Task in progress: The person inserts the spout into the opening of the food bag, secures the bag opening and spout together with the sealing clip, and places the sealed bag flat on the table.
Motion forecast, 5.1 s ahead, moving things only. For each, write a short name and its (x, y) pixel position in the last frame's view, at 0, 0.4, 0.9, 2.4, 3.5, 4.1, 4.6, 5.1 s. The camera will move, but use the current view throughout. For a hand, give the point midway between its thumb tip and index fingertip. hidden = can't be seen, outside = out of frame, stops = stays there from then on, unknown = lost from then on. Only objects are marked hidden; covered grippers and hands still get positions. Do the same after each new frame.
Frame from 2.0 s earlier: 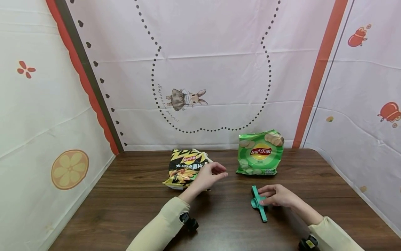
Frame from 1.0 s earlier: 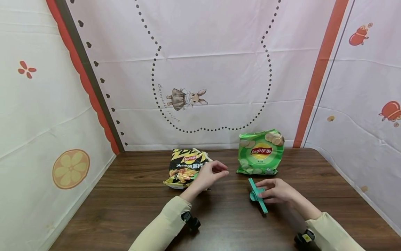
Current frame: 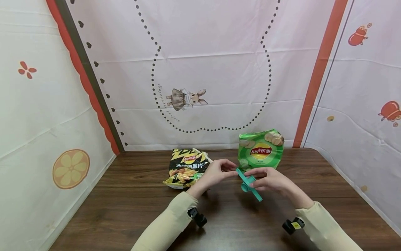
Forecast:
teal hinged sealing clip: (249, 184) (247, 183) (244, 181) (240, 174) (241, 173) stops
teal capped spout: (246, 187) (245, 185) (243, 183) (242, 171) (244, 170) stops
left hand: (235, 170) (236, 172) (233, 173) (227, 169) (226, 167) stops
right hand: (246, 180) (243, 179) (241, 177) (241, 169) (242, 168) stops

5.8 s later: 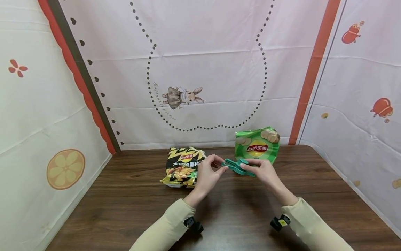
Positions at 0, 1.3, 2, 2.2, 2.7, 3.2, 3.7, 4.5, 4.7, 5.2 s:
teal hinged sealing clip: (239, 169) (242, 177) (245, 182) (245, 184) (246, 188) (247, 193) (251, 196) (252, 198) stops
teal capped spout: (242, 165) (244, 172) (244, 174) (245, 173) (249, 173) (253, 172) (257, 171) (262, 169) (263, 168) (264, 166)
left hand: (224, 165) (226, 174) (230, 179) (230, 180) (231, 185) (233, 189) (234, 193) (233, 201) stops
right hand: (240, 163) (241, 170) (242, 171) (244, 170) (250, 170) (254, 169) (259, 166) (265, 165) stops

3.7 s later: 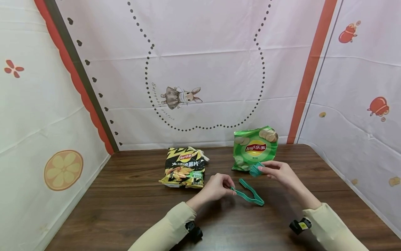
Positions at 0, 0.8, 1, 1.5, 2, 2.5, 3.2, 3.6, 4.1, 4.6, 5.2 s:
teal capped spout: (256, 170) (260, 168) (262, 168) (262, 165) (263, 163) (263, 162) (263, 161) (263, 160) (264, 159) (265, 158) (271, 154)
left hand: (233, 192) (232, 200) (232, 201) (231, 200) (229, 184) (228, 159) (233, 135) (238, 136) (238, 140) (235, 141) (229, 143)
right hand: (258, 166) (263, 164) (264, 164) (264, 162) (265, 160) (266, 158) (265, 157) (266, 156) (267, 156) (268, 155) (275, 151)

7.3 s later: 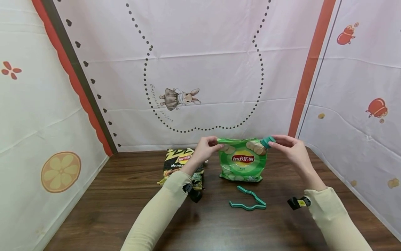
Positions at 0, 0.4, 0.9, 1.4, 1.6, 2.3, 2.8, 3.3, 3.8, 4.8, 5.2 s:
left hand: (221, 146) (221, 146) (220, 146) (221, 146) (221, 144) (237, 137) (247, 138) (249, 143) stops
right hand: (269, 140) (267, 142) (266, 143) (266, 143) (265, 143) (265, 142) (264, 142) (263, 143) stops

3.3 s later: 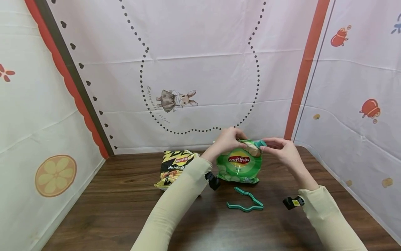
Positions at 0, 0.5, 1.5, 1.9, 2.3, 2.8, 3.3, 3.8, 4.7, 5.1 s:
right hand: (259, 144) (259, 143) (257, 142) (257, 142) (257, 142) (263, 144) (265, 159) (258, 177) (251, 199) (251, 203)

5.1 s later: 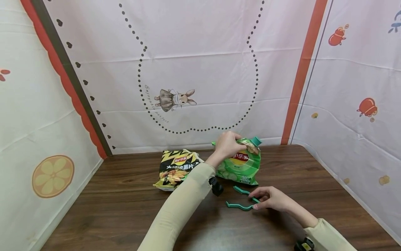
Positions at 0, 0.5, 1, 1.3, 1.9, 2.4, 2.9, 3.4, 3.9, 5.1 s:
teal hinged sealing clip: (246, 200) (246, 200) (246, 201) (246, 200) (245, 199) (248, 196) (258, 183) (269, 169) (272, 158) (253, 147)
right hand: (250, 202) (250, 205) (253, 208) (254, 205) (256, 202) (260, 197) (273, 186) (282, 174) (285, 165) (263, 154)

